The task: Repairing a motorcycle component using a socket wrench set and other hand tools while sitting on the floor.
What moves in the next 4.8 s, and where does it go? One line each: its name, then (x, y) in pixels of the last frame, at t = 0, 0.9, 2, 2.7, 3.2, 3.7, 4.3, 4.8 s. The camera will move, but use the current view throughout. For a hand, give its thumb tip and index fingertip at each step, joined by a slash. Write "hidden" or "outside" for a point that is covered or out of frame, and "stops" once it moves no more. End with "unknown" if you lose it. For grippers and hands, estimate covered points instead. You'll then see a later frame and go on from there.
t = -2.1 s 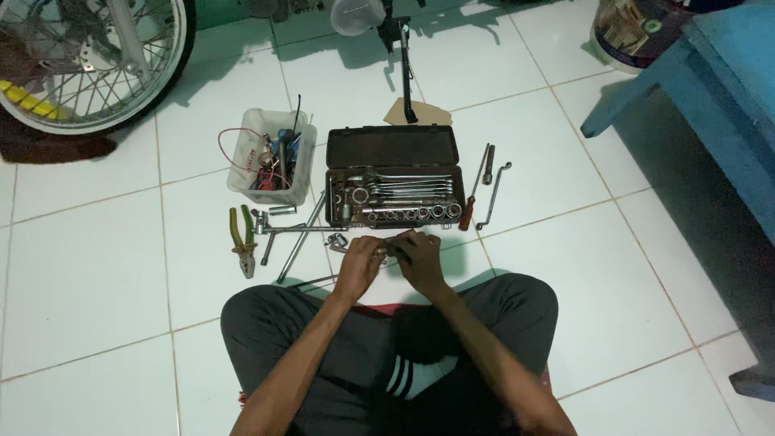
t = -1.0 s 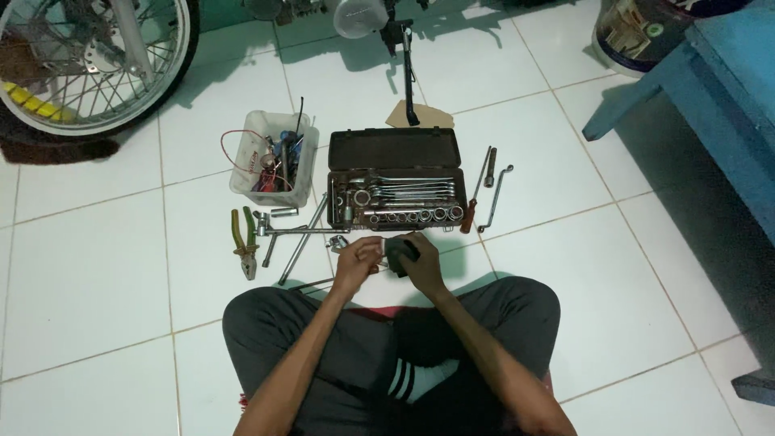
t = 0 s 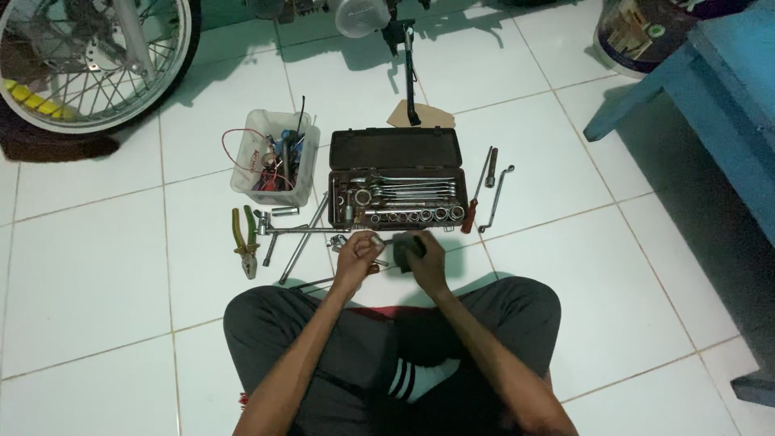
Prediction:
dark gray sandpaper piece: (407, 252) (407, 280) stops
left hand: (381, 247)/(376, 236) (383, 248)/(384, 242) (364, 217)/(366, 218) (361, 218)/(360, 225) (353, 213)/(354, 218) (356, 213)/(356, 218) (362, 214)/(358, 217) (351, 201)/(351, 203)
right hand: (406, 244)/(406, 234) (388, 255)/(388, 243) (374, 214)/(371, 212) (376, 217)/(373, 217) (376, 218)/(373, 217) (374, 216)/(371, 216) (375, 218)/(372, 216) (361, 220)/(359, 217)

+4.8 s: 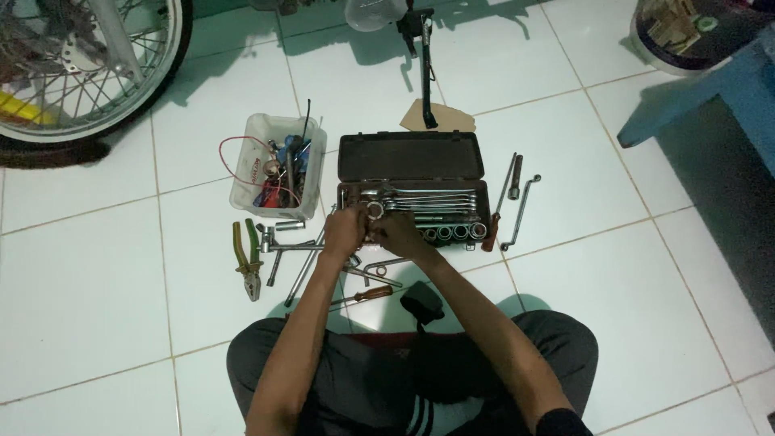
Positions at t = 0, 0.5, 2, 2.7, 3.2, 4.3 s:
left hand: (362, 220)/(362, 221) (358, 213)/(362, 208) (360, 229)/(365, 231) (366, 224)/(369, 224) (371, 221)/(374, 222) (377, 228)/(376, 232)
right hand: (373, 238)/(370, 235) (368, 238)/(375, 229) (388, 215)/(388, 206) (393, 211)/(392, 205) (393, 211)/(392, 205) (396, 205)/(396, 197)

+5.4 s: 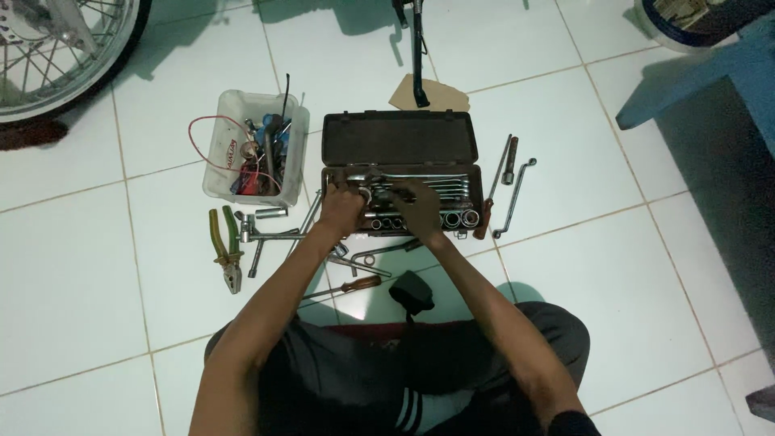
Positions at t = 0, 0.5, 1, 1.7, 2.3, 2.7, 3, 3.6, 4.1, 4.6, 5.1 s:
dark gray sandpaper piece: (412, 293) (412, 293) (412, 293) (412, 293) (412, 293) (408, 286) (412, 319) (410, 318) (400, 307) (397, 297) (395, 296)
left hand: (351, 217)/(353, 217) (361, 215)/(354, 213) (353, 214)/(355, 210) (358, 224)/(360, 226) (357, 207)/(361, 202) (386, 288)/(387, 284) (399, 311)/(397, 295) (401, 318)/(394, 306) (384, 310)/(383, 299) (380, 303)/(380, 293) (367, 294)/(366, 285)
right hand: (393, 192)/(392, 183) (378, 204)/(376, 191) (358, 225)/(342, 198) (384, 215)/(388, 208) (397, 208)/(396, 208) (414, 277)/(415, 256) (420, 309)/(413, 298) (411, 323)/(410, 292) (408, 305)/(398, 286) (405, 294)/(398, 276) (405, 292)/(400, 274)

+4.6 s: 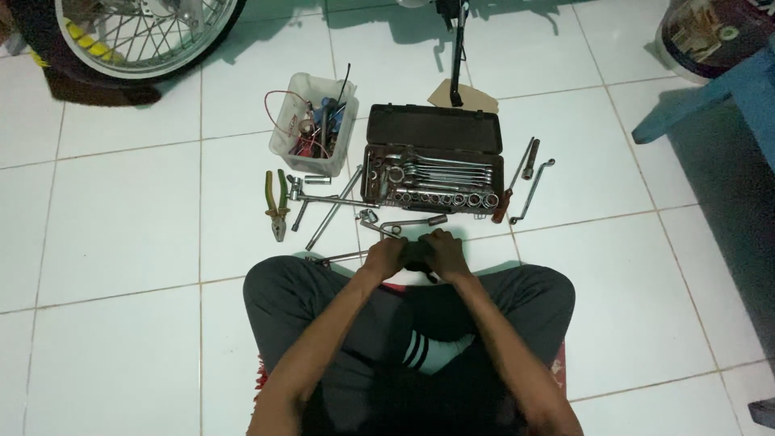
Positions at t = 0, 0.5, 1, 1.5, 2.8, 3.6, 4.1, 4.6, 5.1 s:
dark gray sandpaper piece: (418, 256) (417, 254) (417, 254) (419, 252) (427, 252) (427, 252) (427, 252) (422, 246) (428, 225)
chrome universal joint socket: (367, 217) (367, 217) (367, 217) (372, 220) (416, 231) (425, 226) (408, 214) (400, 205) (410, 217)
left hand: (402, 259)/(403, 252) (393, 243)/(393, 237) (359, 217)/(361, 211) (381, 225)/(366, 215) (418, 239)/(415, 227) (422, 224)/(418, 225) (406, 223)/(407, 219) (400, 214)/(402, 205) (414, 225)/(410, 213)
right hand: (425, 255)/(421, 239) (426, 253)/(422, 237) (425, 252)/(421, 244) (416, 265)/(420, 249) (425, 236)/(424, 218) (431, 224)/(435, 215) (433, 235)/(432, 226) (429, 251)/(420, 242) (430, 226)/(429, 217)

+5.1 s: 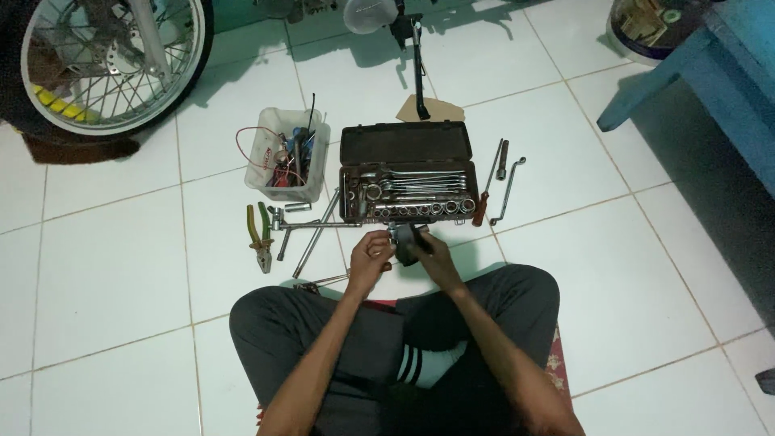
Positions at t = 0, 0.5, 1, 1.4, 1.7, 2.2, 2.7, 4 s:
right hand: (408, 244)/(407, 235) (411, 244)/(414, 233) (403, 260)/(404, 244) (419, 245)/(415, 234) (415, 251)/(408, 239) (408, 259)/(400, 242) stops

